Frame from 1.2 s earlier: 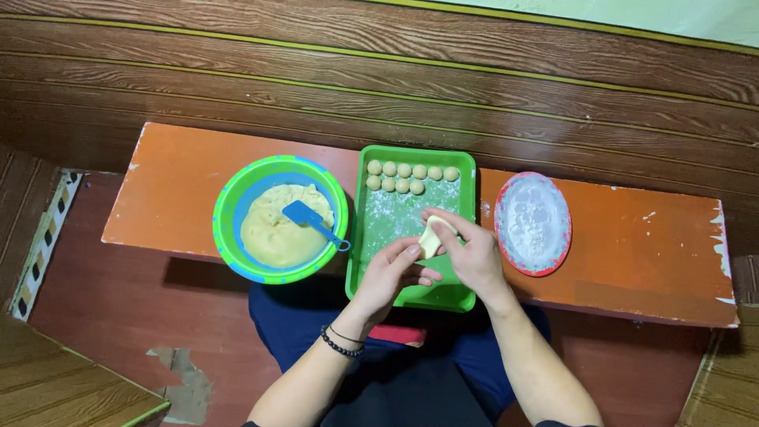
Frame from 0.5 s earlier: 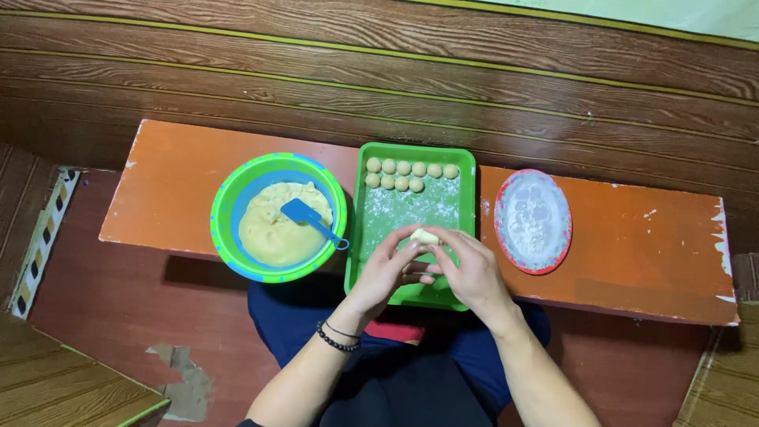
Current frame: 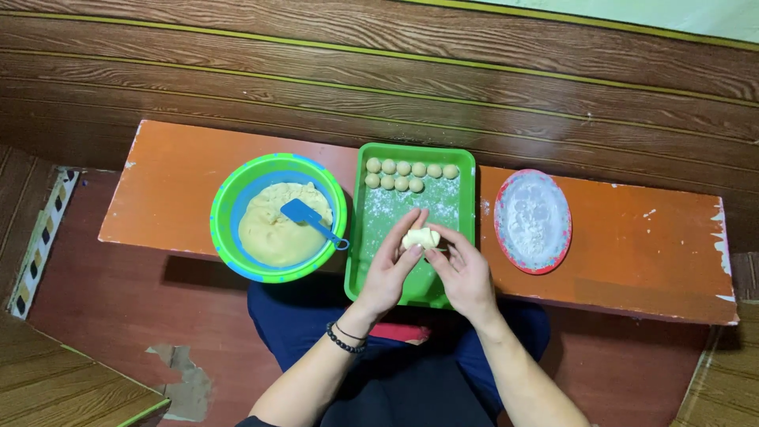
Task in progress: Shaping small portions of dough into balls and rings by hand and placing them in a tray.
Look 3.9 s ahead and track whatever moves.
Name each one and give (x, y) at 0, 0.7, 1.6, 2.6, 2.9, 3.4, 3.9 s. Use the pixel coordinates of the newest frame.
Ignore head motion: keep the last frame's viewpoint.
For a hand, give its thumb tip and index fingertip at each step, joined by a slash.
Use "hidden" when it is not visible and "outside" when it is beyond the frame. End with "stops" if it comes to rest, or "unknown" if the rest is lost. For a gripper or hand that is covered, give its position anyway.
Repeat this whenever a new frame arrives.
left hand: (421, 250)/(418, 212) (430, 249)/(437, 243) (418, 241)/(431, 241) (435, 253)/(439, 244) (433, 254)/(437, 246) (421, 253)/(424, 237) (423, 259)/(424, 242)
right hand: (423, 254)/(427, 227) (437, 233)/(428, 221) (430, 238)/(424, 214) (440, 236)/(435, 221) (443, 236)/(438, 223) (431, 264)/(414, 234) (425, 266)/(419, 240)

